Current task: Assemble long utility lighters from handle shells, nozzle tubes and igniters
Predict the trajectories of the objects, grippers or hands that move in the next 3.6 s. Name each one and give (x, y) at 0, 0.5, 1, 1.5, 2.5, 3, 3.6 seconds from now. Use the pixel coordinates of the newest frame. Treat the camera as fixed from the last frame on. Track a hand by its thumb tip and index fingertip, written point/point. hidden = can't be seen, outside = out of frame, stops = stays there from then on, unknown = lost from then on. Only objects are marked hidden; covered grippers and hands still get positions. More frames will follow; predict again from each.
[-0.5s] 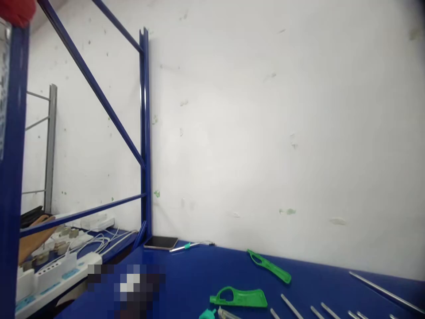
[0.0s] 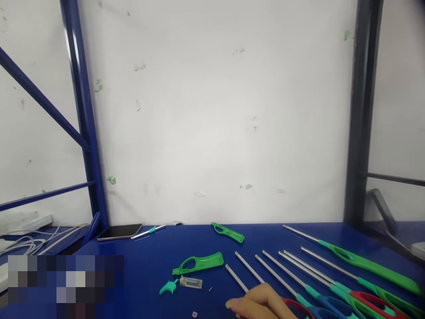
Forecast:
purple-handled screwdriver: hidden (258, 314) outside outside outside outside outside

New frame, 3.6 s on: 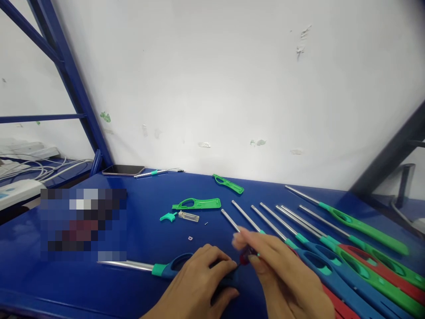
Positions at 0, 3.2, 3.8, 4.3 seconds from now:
blue utility lighter: (174, 268) hidden (358, 239) (379, 253)

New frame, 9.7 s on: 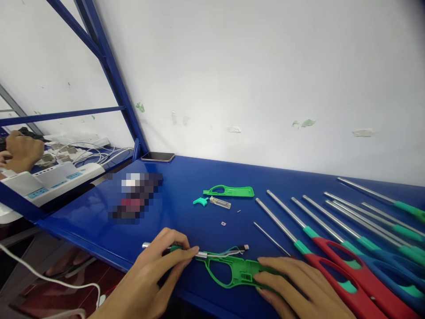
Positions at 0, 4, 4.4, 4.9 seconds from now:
left hand: (185, 255)/(202, 254) (182, 256)/(199, 263) (172, 260)/(198, 259) (170, 262)/(197, 258)

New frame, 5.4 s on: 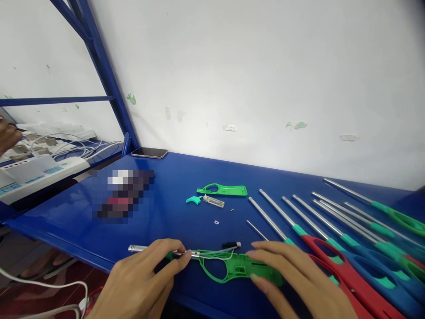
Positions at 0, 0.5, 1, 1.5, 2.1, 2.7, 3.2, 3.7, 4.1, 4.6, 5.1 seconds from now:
metal nozzle tube with wired igniter: (171, 253) (170, 252) (171, 253) (171, 253) (170, 253) (172, 252) (174, 253) (178, 251) (173, 250) (174, 244) (171, 245)
left hand: (166, 265)/(189, 261) (168, 263)/(189, 261) (167, 264)/(188, 261) (168, 262)/(189, 259) (168, 262)/(189, 259) (176, 264)/(190, 259) (211, 254)/(223, 252) (214, 245)/(227, 244) (218, 259)/(230, 258) (225, 263)/(230, 271) (222, 261)/(229, 272)
right hand: (262, 265)/(248, 249) (250, 241)/(230, 247) (244, 239)/(236, 247) (249, 256)/(242, 256) (245, 265)/(244, 267) (253, 273)/(245, 275) (259, 265)/(244, 277) (256, 265)/(242, 272) (250, 275)/(234, 273) (251, 267)/(231, 266) (247, 266)/(227, 269)

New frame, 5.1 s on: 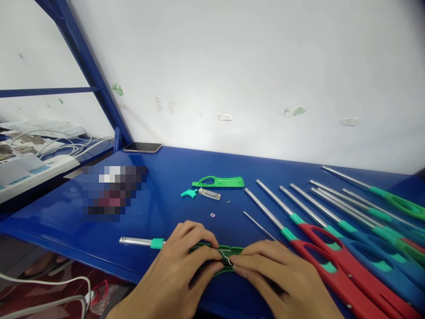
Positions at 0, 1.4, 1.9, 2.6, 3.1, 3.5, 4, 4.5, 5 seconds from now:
metal nozzle tube with wired igniter: (159, 244) (166, 246) (166, 246) (166, 246) (166, 246) (160, 241) (164, 235) stops
teal plastic trigger: (189, 193) (189, 194) (203, 230) (210, 262) (210, 261) (209, 260) (211, 260) (213, 261) (214, 264)
left hand: (217, 256)/(224, 266) (187, 199)/(190, 188) (193, 223)/(200, 223) (189, 261)/(206, 256) (191, 258)/(209, 252) (188, 257)/(208, 249) (190, 254)/(211, 251) (195, 253)/(216, 252) (196, 254)/(215, 256)
right hand: (242, 260)/(222, 263) (243, 267)/(229, 268) (238, 269)/(234, 274) (243, 259)/(225, 268) (241, 260)/(226, 268) (238, 258)/(228, 266) (239, 262)/(228, 268) (245, 259)/(227, 266) (244, 262)/(226, 269)

